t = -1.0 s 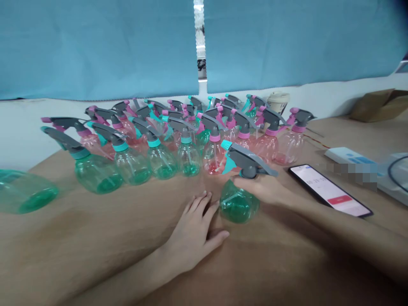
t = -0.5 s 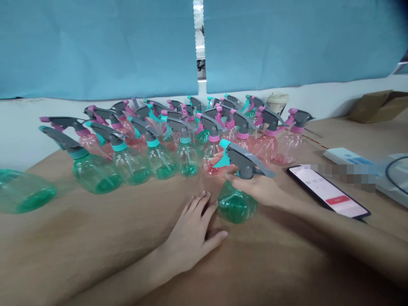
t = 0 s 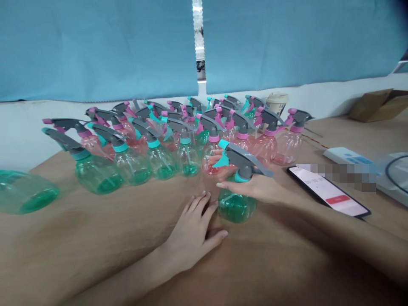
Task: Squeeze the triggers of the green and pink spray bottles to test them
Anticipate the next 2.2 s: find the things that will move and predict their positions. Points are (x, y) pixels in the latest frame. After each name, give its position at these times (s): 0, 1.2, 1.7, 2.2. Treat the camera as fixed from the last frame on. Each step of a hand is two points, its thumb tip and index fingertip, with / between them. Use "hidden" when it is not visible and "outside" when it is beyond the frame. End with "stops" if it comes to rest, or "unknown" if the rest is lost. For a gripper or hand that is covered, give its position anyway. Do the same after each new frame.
right hand: (222, 183)/(223, 179) (226, 177)/(231, 187) (230, 179)/(227, 178) unknown

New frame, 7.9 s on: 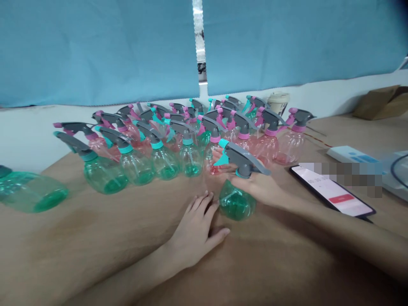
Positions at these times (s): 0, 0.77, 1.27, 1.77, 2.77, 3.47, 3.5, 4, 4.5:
green spray bottle: (238, 192) (185, 210) (62, 246) (46, 207) (62, 180) stops
green spray bottle: (100, 167) (100, 167) (100, 167) (103, 178) (113, 198) (226, 203) (229, 202) (233, 201) (230, 197)
left hand: (228, 232)/(221, 206) (197, 228)/(180, 195) (86, 248)/(59, 225) (54, 215)/(27, 201) (84, 232)/(60, 207) (236, 247)/(217, 200) (242, 245)/(222, 198) (230, 238)/(220, 193) (220, 235)/(215, 198)
right hand: (229, 177)/(217, 162) (160, 200)/(164, 179) outside/(11, 215) (36, 164)/(54, 141) (36, 199)/(78, 180) (207, 216)/(211, 174) (212, 211)/(218, 171) (230, 191)/(218, 166) (221, 184)/(208, 165)

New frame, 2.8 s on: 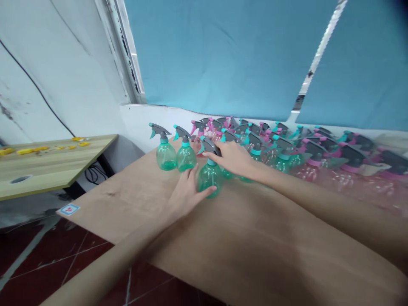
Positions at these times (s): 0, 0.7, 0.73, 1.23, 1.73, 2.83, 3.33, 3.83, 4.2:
green spray bottle: (210, 173) (321, 217) (324, 218) (332, 219) (322, 215) (330, 217) stops
left hand: (212, 185)/(199, 164) (362, 255)/(333, 206) (369, 257)/(338, 207) (338, 248)/(327, 203) (322, 241)/(314, 207) (313, 233)/(314, 209) (310, 229)/(311, 209) (309, 229)/(308, 211) (310, 229)/(307, 212)
right hand: (207, 154)/(215, 152) (349, 209)/(347, 180) (355, 208)/(354, 179) (360, 202)/(354, 175) (340, 194)/(327, 173) (344, 194)/(329, 168) (340, 190)/(326, 177) (340, 189)/(330, 187) (336, 190)/(325, 185)

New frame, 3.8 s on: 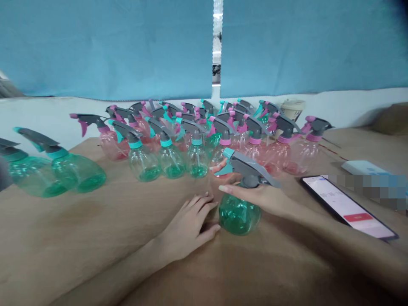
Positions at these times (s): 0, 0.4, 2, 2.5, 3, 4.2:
green spray bottle: (241, 204) (241, 205) hidden (241, 193) (242, 194) (243, 198)

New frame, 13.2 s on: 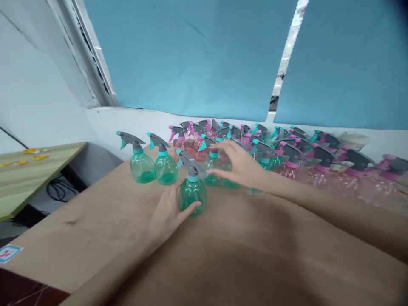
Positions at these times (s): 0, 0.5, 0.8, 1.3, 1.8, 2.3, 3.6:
green spray bottle: (193, 190) (189, 169) (189, 167) (191, 162) stops
green spray bottle: (215, 166) (211, 165) (211, 165) (214, 181) (261, 216) (336, 241) (323, 220)
left hand: (197, 202)/(187, 180) (193, 176)/(183, 161) (193, 171)/(182, 158) (206, 188)/(192, 173) (278, 245)/(261, 199) (382, 288)/(348, 221) (300, 243)/(295, 215)
right hand: (211, 174)/(210, 149) (204, 145)/(208, 136) (207, 145)/(206, 137) (209, 157)/(206, 146) (277, 202)/(260, 178) (372, 238)/(347, 191) (336, 200)/(335, 192)

